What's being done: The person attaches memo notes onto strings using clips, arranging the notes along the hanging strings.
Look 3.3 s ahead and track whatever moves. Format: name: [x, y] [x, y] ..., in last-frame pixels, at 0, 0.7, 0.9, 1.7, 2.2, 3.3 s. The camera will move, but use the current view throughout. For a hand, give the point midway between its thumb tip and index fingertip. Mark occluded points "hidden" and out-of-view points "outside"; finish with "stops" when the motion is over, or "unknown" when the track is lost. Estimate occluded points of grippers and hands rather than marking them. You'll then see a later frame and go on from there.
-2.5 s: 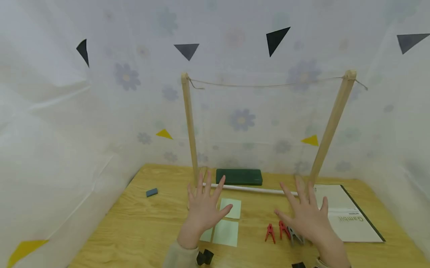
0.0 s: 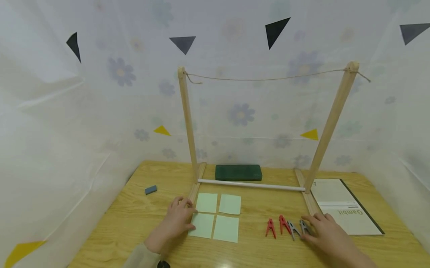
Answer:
light green memo note: [202, 226] [202, 226] [200, 227] [199, 230] [199, 229] [200, 215]
gray clothespin: [304, 228] [304, 228] [303, 227] [304, 227] [305, 222] [300, 202]
left hand: [198, 221] [198, 223] [198, 225] [197, 225] [197, 221] [200, 210]
right hand: [302, 228] [300, 229] [300, 229] [305, 229] [308, 226] [304, 208]

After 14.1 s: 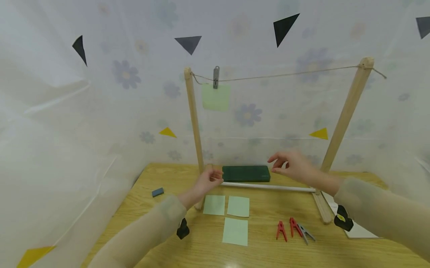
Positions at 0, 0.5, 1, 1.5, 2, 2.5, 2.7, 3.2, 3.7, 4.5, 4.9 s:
light green memo note: [214, 205] [214, 205] [214, 205] [214, 205] [214, 205] [214, 205] [214, 205] [215, 205] [215, 207] [212, 202] [216, 195]
gray clothespin: [306, 234] [306, 234] [306, 234] [306, 234] [306, 234] [303, 231] [304, 230] [305, 230] [305, 229] [307, 208] [305, 198]
left hand: [225, 177] [220, 190] [220, 196] [216, 201] [217, 203] [217, 202] [217, 202] [217, 202] [216, 200] [211, 192] [213, 187]
right hand: [272, 167] [281, 186] [290, 198] [296, 213] [302, 222] [303, 229] [302, 231] [301, 232] [304, 230] [309, 211] [306, 201]

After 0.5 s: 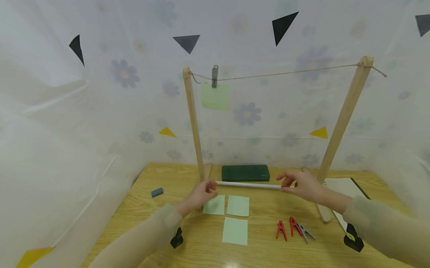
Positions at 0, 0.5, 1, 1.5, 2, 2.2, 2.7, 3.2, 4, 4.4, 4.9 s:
light green memo note: [214, 205] [214, 205] [214, 205] [214, 205] [214, 205] [214, 205] [215, 205] [215, 207] [211, 202] [215, 195] [223, 188]
gray clothespin: [306, 233] [306, 233] [306, 233] [306, 233] [303, 231] [304, 230] [304, 229] [305, 229] [307, 207] [304, 197] [297, 183]
left hand: [220, 190] [219, 196] [216, 200] [217, 203] [217, 202] [217, 202] [217, 202] [216, 200] [211, 192] [212, 187] [219, 181]
right hand: [281, 186] [289, 198] [296, 212] [302, 222] [303, 229] [301, 230] [301, 232] [304, 229] [309, 210] [306, 201] [299, 185]

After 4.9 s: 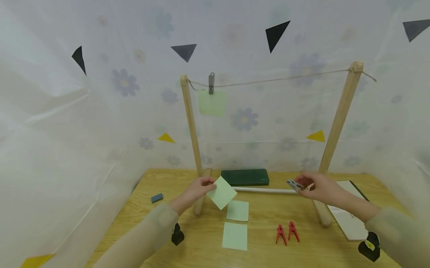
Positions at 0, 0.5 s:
light green memo note: [222, 193] [226, 183]
gray clothespin: [295, 186] [291, 165]
left hand: [218, 186] [222, 178]
right hand: [297, 189] [294, 167]

